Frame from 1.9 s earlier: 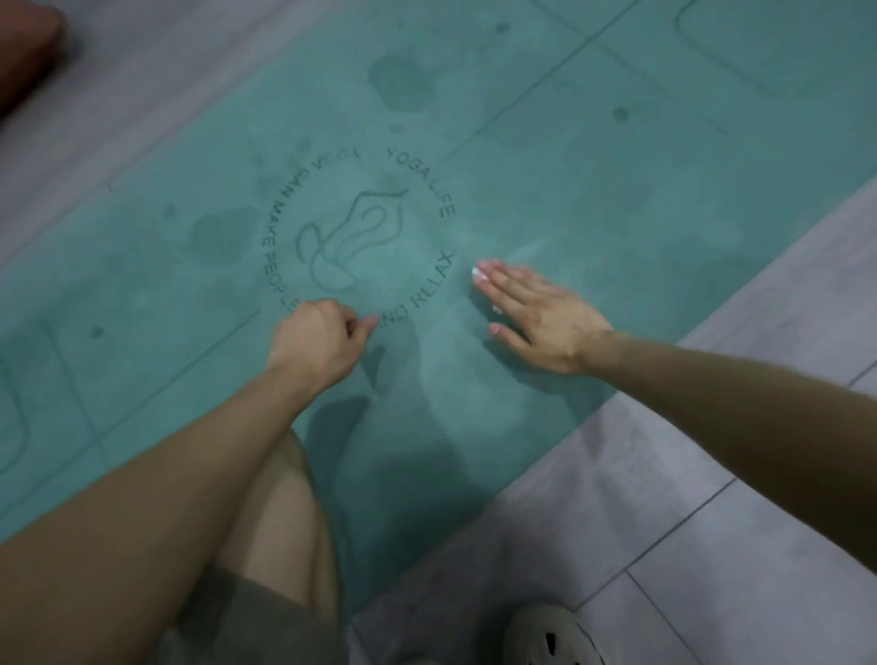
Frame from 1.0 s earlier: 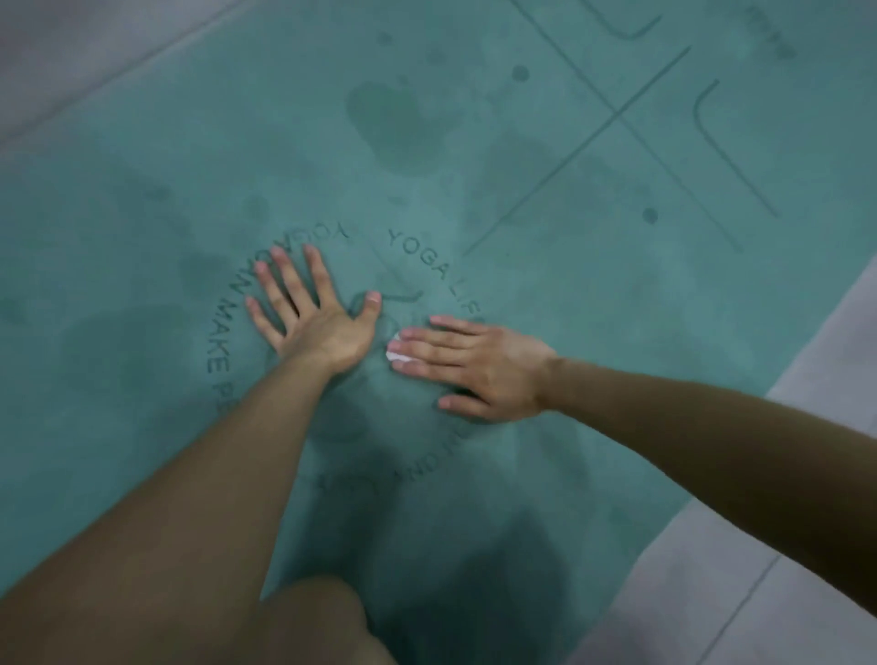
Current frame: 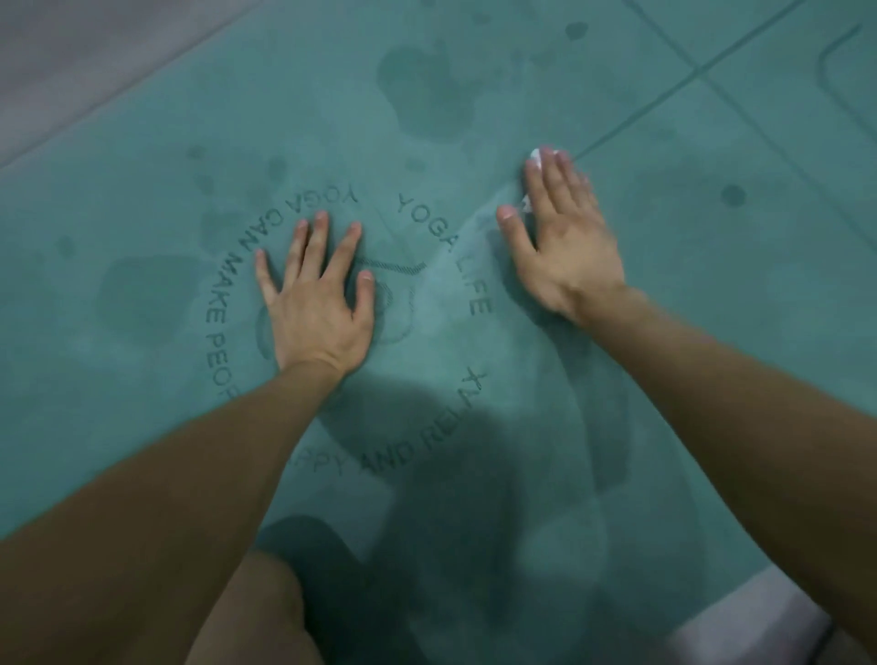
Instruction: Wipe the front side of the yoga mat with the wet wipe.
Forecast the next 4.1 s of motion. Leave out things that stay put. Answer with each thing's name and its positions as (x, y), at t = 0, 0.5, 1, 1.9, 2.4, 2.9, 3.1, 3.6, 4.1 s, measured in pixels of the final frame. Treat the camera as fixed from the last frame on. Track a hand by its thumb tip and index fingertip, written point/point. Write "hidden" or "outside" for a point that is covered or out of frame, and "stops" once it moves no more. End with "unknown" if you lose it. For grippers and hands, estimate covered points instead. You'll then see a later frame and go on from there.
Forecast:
white wet wipe: (536, 160) (472, 232) (425, 295) (451, 365) (459, 407) (519, 354) (646, 261) (532, 379) (523, 458)
left hand: (361, 268)/(346, 224) (362, 270)/(345, 224) (359, 270)/(346, 225) (357, 270)/(344, 225) (358, 270)/(344, 236) (417, 379)/(388, 338) stops
right hand: (500, 214)/(529, 162) (464, 297)/(479, 227) (430, 378)/(422, 297) (460, 458)/(451, 373) (481, 495)/(458, 411) (537, 427)/(518, 357) (598, 320)/(645, 263) (525, 470)/(527, 383) (555, 544)/(527, 456)

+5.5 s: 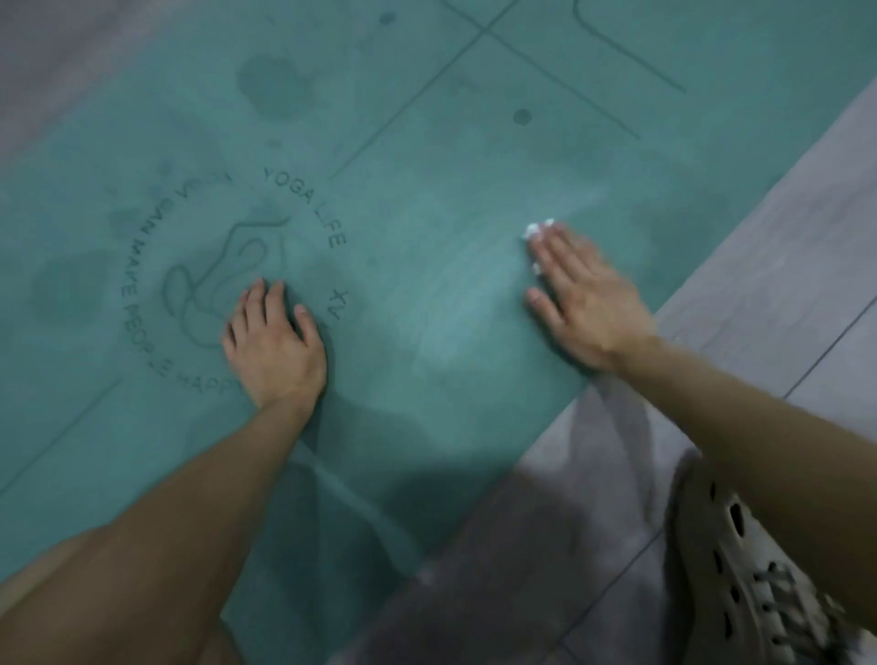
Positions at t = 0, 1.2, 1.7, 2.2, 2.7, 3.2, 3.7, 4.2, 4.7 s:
white wet wipe: (534, 232) (477, 390) (540, 303) (630, 257) (683, 240) (644, 282) (564, 355) (638, 236) (621, 254)
left hand: (297, 307)/(273, 286) (471, 483)/(396, 360) (468, 483)/(397, 359) (470, 483)/(399, 360) (470, 484)/(398, 361) (470, 486)/(397, 362) (471, 485)/(398, 360) (470, 485)/(393, 359) (465, 486)/(380, 365)
right hand: (526, 282)/(541, 225) (506, 451)/(478, 387) (544, 365)/(540, 303) (613, 308)/(628, 251) (645, 293)/(685, 240) (601, 353)/(640, 284) (548, 440)/(565, 359) (668, 267)/(638, 232) (644, 230)/(635, 220)

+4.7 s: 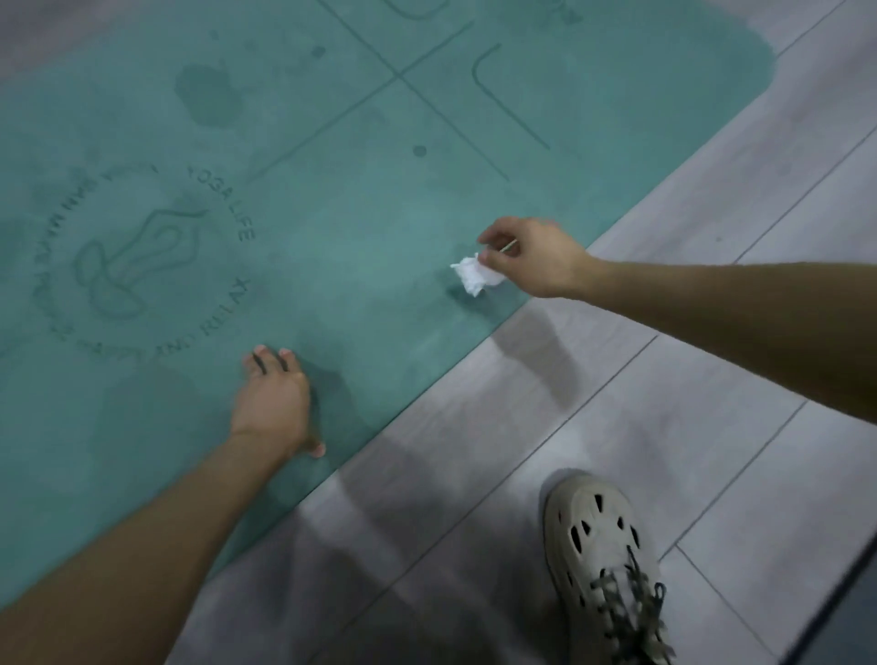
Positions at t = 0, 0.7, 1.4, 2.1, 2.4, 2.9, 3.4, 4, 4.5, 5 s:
white wet wipe: (476, 274) (481, 280) (485, 283) (562, 184) (517, 245) (564, 212) (556, 178) (557, 176) (498, 276) (439, 266)
left hand: (332, 458)/(271, 348) (363, 359)/(336, 335) (420, 335)/(388, 249) (419, 332)/(391, 247) (416, 334)/(393, 250) (416, 334)/(390, 248) (417, 329)/(390, 244) stops
right hand: (489, 256)/(490, 248) (474, 324)/(474, 273) (467, 350)/(471, 290) (538, 224)/(564, 185) (513, 299)/(519, 249) (551, 255)/(570, 214) (538, 220)/(559, 179) (528, 221)/(556, 179) (488, 341)/(496, 279) (448, 329)/(440, 268)

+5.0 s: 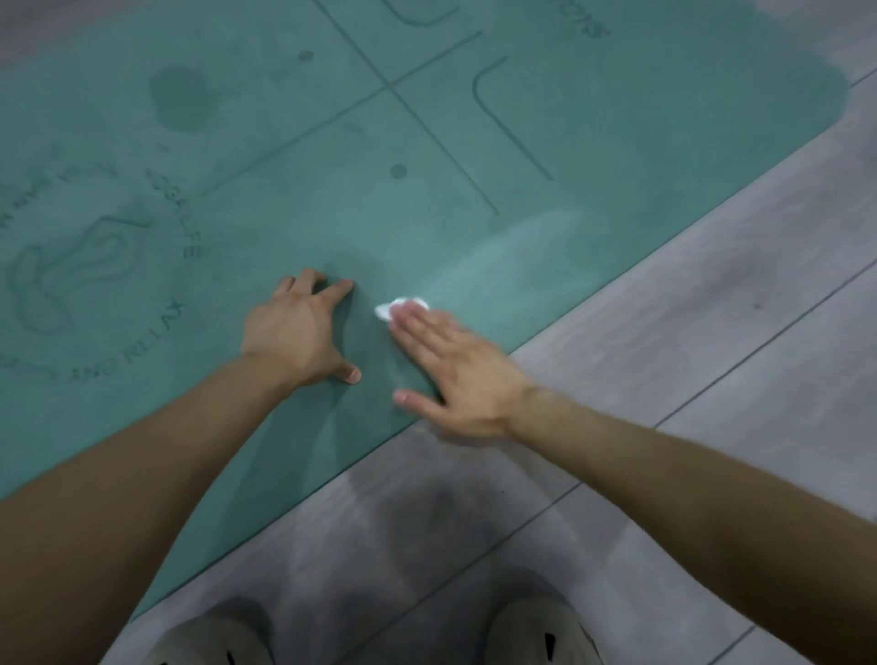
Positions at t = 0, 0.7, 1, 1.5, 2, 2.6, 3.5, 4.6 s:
white wet wipe: (397, 308) (467, 177) (367, 269) (434, 184) (460, 146) (315, 229) (363, 154) (341, 141)
left hand: (370, 380)/(352, 273) (333, 333)/(300, 225) (336, 330)/(303, 222) (334, 333)/(302, 224) (334, 330)/(304, 222) (330, 328)/(300, 219) (325, 325)/(272, 222) (330, 333)/(281, 243)
right hand: (398, 387)/(401, 311) (451, 230)/(467, 180) (386, 333)/(369, 274) (418, 230)/(446, 183) (427, 179)/(469, 148) (337, 283)/(325, 229) (367, 188)/(376, 153) (348, 181)/(351, 142)

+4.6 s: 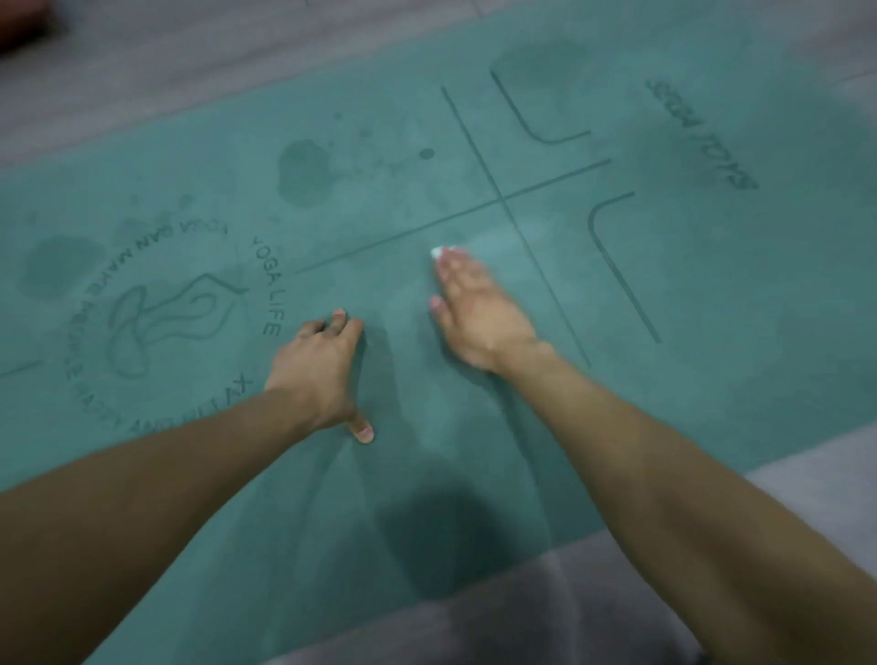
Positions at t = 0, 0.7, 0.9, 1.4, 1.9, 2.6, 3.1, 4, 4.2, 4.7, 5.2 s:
white wet wipe: (441, 252) (508, 210) (375, 289) (321, 308) (373, 233) (287, 270) (417, 185) (528, 180) (435, 256) (461, 239) (602, 178)
left hand: (382, 459)/(357, 342) (333, 396)/(299, 310) (337, 393)/(295, 311) (337, 392)/(290, 318) (336, 388)/(292, 315) (335, 387)/(291, 315) (337, 386)/(290, 310) (385, 389)/(365, 312) (443, 415)/(414, 311) (443, 416)/(417, 304) (443, 419)/(418, 305)
right hand: (438, 295)/(451, 252) (496, 247)/(518, 215) (381, 342)/(384, 293) (346, 349)/(326, 310) (381, 271)/(384, 231) (312, 305)/(298, 267) (413, 225)/(430, 185) (513, 218)/(530, 178) (447, 312)/(439, 262) (483, 280)/(466, 236) (581, 213)/(605, 178)

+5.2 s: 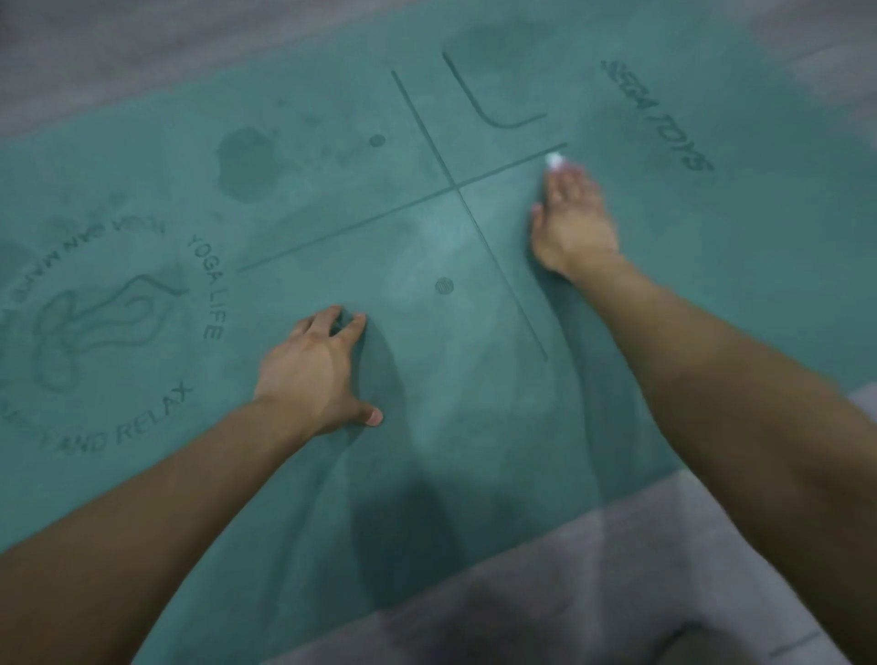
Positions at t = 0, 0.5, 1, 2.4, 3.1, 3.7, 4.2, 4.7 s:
white wet wipe: (555, 162) (562, 190) (442, 269) (440, 318) (610, 259) (664, 291) (672, 326) (603, 369)
left hand: (395, 419)/(366, 300) (393, 422)/(364, 304) (393, 426)/(364, 314) (448, 460)/(409, 369) (442, 480)/(407, 371) (452, 470)/(425, 363) (447, 471)/(420, 371) (493, 490)/(468, 383)
right hand: (535, 199)/(559, 162) (517, 227)/(564, 197) (426, 340)/(446, 276) (449, 385)/(446, 317) (587, 306)/(615, 255) (617, 335)/(665, 291) (623, 367)/(676, 327) (578, 429)/(611, 371)

